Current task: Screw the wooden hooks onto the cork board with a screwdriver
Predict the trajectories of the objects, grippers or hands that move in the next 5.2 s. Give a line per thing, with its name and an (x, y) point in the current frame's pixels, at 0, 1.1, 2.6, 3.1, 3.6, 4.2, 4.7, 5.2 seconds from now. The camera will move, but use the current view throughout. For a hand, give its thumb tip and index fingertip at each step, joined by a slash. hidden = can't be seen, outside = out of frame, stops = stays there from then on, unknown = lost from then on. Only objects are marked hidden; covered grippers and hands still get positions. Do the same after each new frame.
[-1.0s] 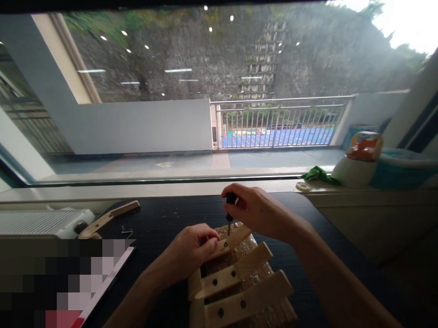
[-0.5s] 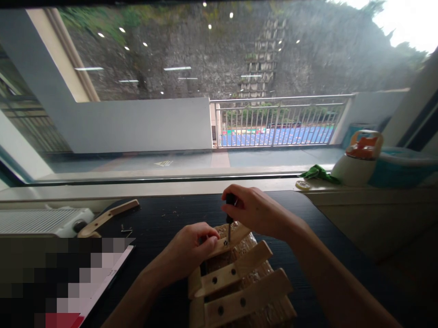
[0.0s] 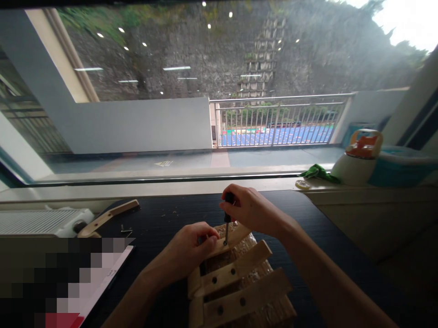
left hand: (217, 237)/(220, 244) (218, 223)/(221, 240) (226, 241)/(230, 254) (219, 232)/(225, 242) (217, 232)/(223, 241) (218, 233)/(224, 242) (220, 234)/(225, 239) (218, 234)/(224, 243)
right hand: (225, 204)/(226, 203) (228, 201)/(230, 202) (226, 210)/(223, 207) (232, 220)/(221, 216) (227, 216)/(219, 203) (222, 216)/(220, 204) (222, 214)/(219, 206) (222, 211)/(216, 205)

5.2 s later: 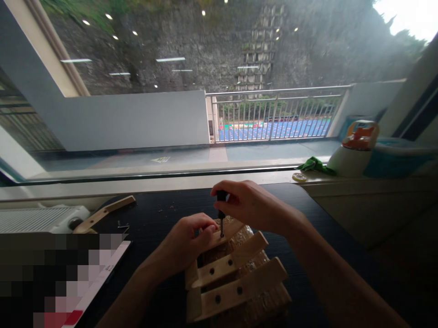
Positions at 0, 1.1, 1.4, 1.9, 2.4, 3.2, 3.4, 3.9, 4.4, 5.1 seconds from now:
left hand: (214, 227)/(220, 235) (214, 227)/(220, 236) (214, 227)/(221, 236) (214, 226)/(221, 235) (205, 224)/(210, 222) (211, 226)/(214, 231) (210, 225)/(214, 231) (211, 225)/(214, 231) (211, 225)/(214, 231) (213, 219)/(213, 230)

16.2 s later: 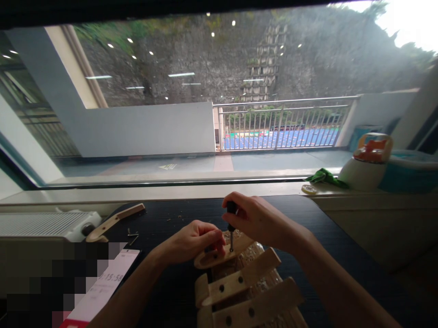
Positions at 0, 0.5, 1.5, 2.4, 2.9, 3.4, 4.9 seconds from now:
black-handled screwdriver: (231, 221) (231, 223) (228, 224) (228, 223) (229, 223) (229, 222) (242, 207)
left hand: (225, 231)/(228, 250) (214, 228)/(216, 237) (214, 271)/(219, 256) (214, 261)/(217, 231) (214, 261)/(217, 231) (214, 260)/(217, 232) (231, 251)/(234, 257)
right hand: (227, 217)/(224, 210) (231, 218)/(224, 211) (230, 222)/(219, 212) (227, 221)/(219, 211) (229, 221)/(219, 212) (229, 221)/(221, 209) (245, 207)/(232, 193)

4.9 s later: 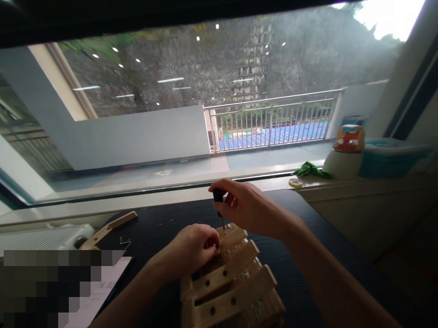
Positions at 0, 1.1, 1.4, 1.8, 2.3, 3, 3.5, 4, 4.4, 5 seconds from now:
black-handled screwdriver: (220, 205) (215, 221) (210, 233) (211, 230) (207, 230) stops
left hand: (216, 248)/(220, 253) (197, 267)/(205, 256) (197, 262)/(209, 253) stops
right hand: (221, 205)/(210, 193) (218, 220)/(212, 217) (221, 228)/(217, 236) (213, 228)/(214, 230) (215, 227)/(211, 232) (211, 229)/(211, 235) (212, 226)/(214, 232) (212, 230)/(206, 228) (208, 228)/(214, 231) (208, 225)/(215, 232)

